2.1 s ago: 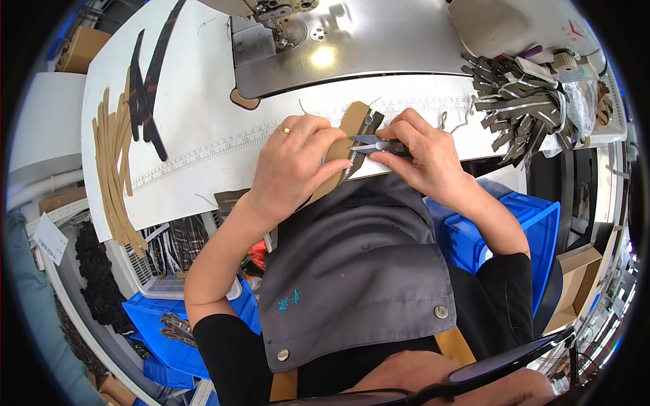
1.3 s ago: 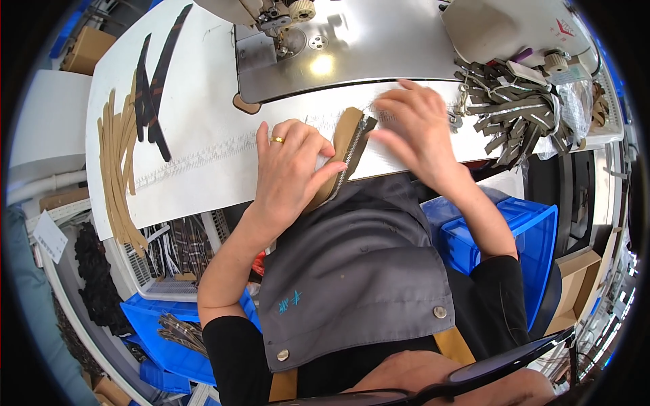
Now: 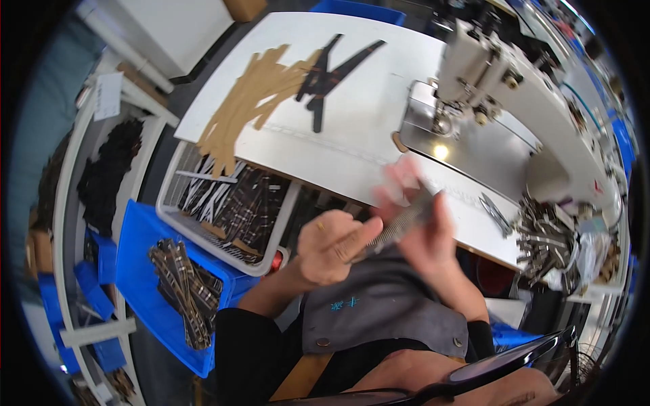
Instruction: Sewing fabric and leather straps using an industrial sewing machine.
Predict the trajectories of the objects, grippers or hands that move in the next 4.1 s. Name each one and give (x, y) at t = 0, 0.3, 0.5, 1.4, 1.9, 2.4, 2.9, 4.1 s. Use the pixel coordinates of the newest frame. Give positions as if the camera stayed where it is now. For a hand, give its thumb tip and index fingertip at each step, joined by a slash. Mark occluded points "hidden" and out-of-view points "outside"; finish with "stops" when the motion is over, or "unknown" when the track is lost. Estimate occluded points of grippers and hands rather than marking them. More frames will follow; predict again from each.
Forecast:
plaid fabric zipper panel: (398, 223) (463, 212) (477, 219) (351, 208) (434, 216) (428, 195) (432, 194) (425, 181)
tan fabric strip: hidden hidden hidden (367, 186) (387, 211) (405, 184) (410, 187) (411, 177)
left hand: (362, 248)/(373, 223) (342, 240)/(347, 210) (285, 172)/(282, 162) (360, 250)/(354, 243) (384, 217)/(402, 185) (414, 168)/(430, 139) (420, 161)/(432, 137) (415, 148)/(426, 137)
right hand: (446, 193)/(405, 160) (479, 180)/(464, 173) (489, 180)/(489, 170) (367, 217)/(368, 207) (433, 212)/(444, 177) (455, 171)/(446, 151) (457, 172)/(455, 160) (439, 160)/(439, 151)

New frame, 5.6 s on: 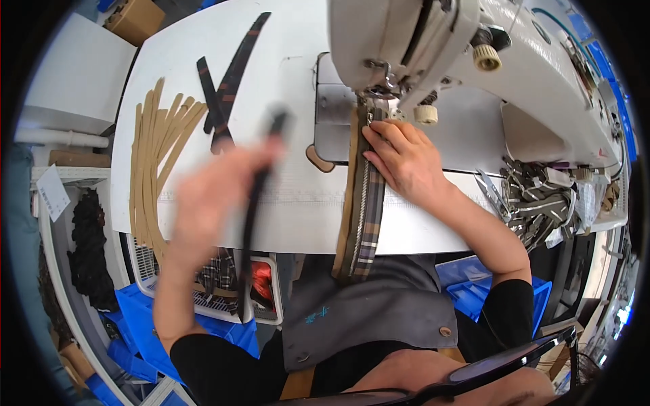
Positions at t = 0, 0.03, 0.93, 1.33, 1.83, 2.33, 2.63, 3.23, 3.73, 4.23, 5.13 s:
plaid fabric zipper panel: (368, 198) (367, 197) (370, 195) (370, 191) (370, 193) (370, 194) (369, 192) (370, 192) (370, 191) (355, 198) (341, 180)
dark plaid fabric strip: (254, 203) (286, 225) (347, 193) (347, 189) (348, 190) (350, 194) (349, 193) (349, 192) (349, 189) (336, 195) (323, 180)
left hand: (224, 124)/(235, 94) (260, 170)/(274, 135) (343, 138)/(356, 126) (345, 140)/(359, 127) (348, 142)/(362, 128) (342, 144)/(366, 131) (350, 144)/(364, 126) (350, 142)/(364, 123) (361, 142)/(366, 123) (348, 140)/(355, 122) (332, 131)/(342, 115)
right hand: (371, 154)/(370, 132) (371, 154)/(370, 131) (368, 161)/(371, 141) (368, 161)/(375, 145) (372, 157)/(377, 140) (375, 150)/(380, 132) (376, 145)/(382, 131) (378, 142)/(377, 120) (382, 140)/(387, 127) (425, 90)/(434, 80) (566, 172)/(580, 167)

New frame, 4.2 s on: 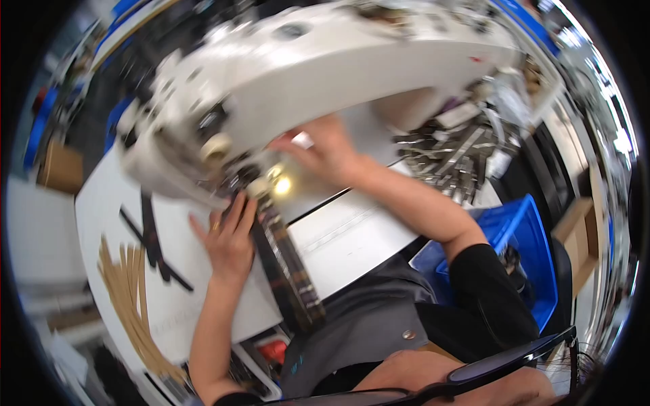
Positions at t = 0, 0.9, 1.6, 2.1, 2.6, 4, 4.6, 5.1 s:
plaid fabric zipper panel: (287, 259) (273, 249) (291, 247) (291, 249) (292, 249) (288, 243) (294, 244) (292, 249)
tan fabric strip: hidden hidden hidden (270, 262) (281, 287) hidden hidden (273, 280)
dark plaid fabric strip: (271, 266) (258, 257) (275, 258) (264, 261) (270, 259) (275, 254) (277, 255) (262, 259)
left hand: (255, 216)/(251, 199) (241, 215)/(241, 199) (253, 214)/(250, 199) (234, 214)/(239, 201) (251, 223)/(255, 213) (248, 216)/(248, 196) (252, 206)/(249, 195) (284, 301)/(281, 290)
right hand: (275, 145)/(276, 132) (469, 100)/(480, 84) (350, 193)/(341, 174) (275, 214)/(264, 198) (276, 214)/(264, 197) (276, 190)/(252, 182) (280, 189)/(260, 180) (340, 303)/(321, 297)

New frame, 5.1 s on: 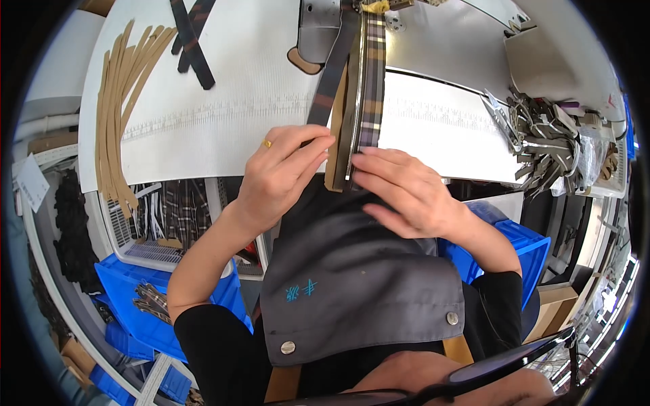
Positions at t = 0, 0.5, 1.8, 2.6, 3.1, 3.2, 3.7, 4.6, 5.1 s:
plaid fabric zipper panel: (368, 101) (374, 98) (373, 99) (373, 98) (371, 92) (372, 92) (371, 90) (372, 88) (371, 64)
dark plaid fabric strip: (327, 91) (335, 90) (348, 98) (349, 96) (348, 92) (348, 91) (348, 93) (350, 89) (350, 53)
left hand: (318, 156)/(326, 139) (334, 160)/(346, 145) (333, 180)/(341, 171) (334, 177)/(344, 165) (328, 178)/(344, 164) (324, 175)/(341, 164) (340, 64)/(343, 40) (342, 57)/(348, 30) (343, 63)/(346, 33)
right hand: (377, 196)/(369, 174) (376, 187)/(366, 170) (372, 185)/(364, 174) (367, 189)/(360, 176) (363, 195)/(360, 185) (362, 195)/(361, 185) (363, 199)/(361, 190) (372, 193)/(366, 179) (369, 152)/(364, 138)

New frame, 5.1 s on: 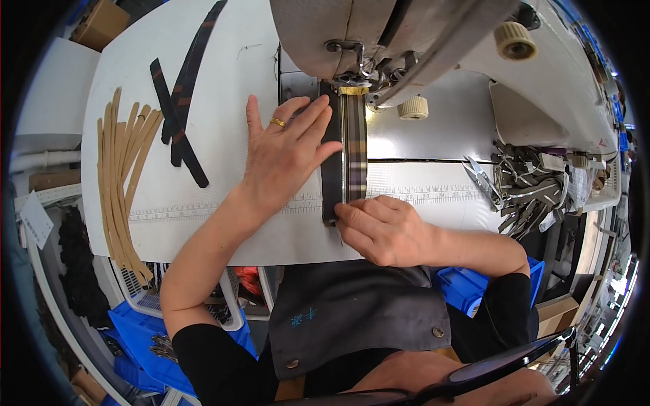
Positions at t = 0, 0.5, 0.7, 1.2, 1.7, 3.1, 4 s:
plaid fabric zipper panel: (353, 147) (353, 125) (352, 114) (349, 100) (349, 107) (339, 96) (258, 5)
dark plaid fabric strip: (332, 137) (332, 125) (334, 119) (331, 103) (329, 106) hidden (245, 22)
left hand: (327, 144)/(328, 113) (329, 143)/(330, 110) (327, 141)/(330, 111) (320, 115)/(325, 102) (305, 130)/(325, 121) (312, 109)/(327, 100) outside
right hand: (355, 236)/(349, 225) (357, 193)/(349, 181) (353, 175)/(350, 165) (350, 136)/(344, 126) (372, 135)/(361, 122) (367, 122)/(358, 111) (387, 118)/(378, 108)

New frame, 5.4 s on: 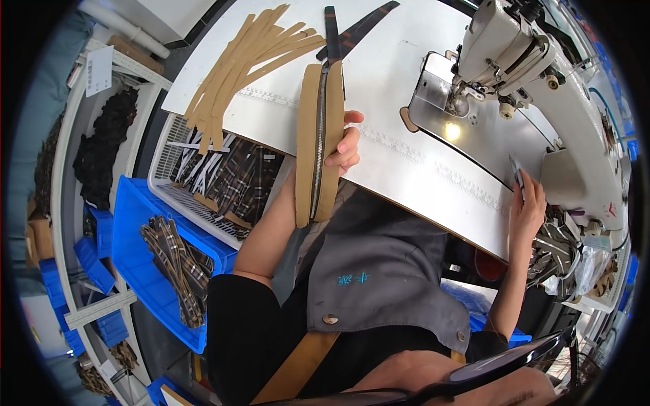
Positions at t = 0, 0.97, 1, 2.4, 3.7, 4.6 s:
plaid fabric zipper panel: (319, 144) (356, 153) (357, 151) (379, 166) (389, 130) (403, 137)
dark plaid fabric strip: hidden (341, 162) (342, 160) (362, 171) (370, 129) (386, 134)
left hand: (322, 118)/(363, 116) (359, 131)/(365, 130) (355, 125)/(361, 123) (368, 114)/(369, 113) (403, 53)/(410, 59) (403, 61)/(412, 62)
right hand: (518, 187)/(524, 172) (361, 222)/(355, 225) (365, 224)/(359, 226) (378, 236)/(369, 229) (434, 219)/(440, 213) (383, 224)/(374, 216)

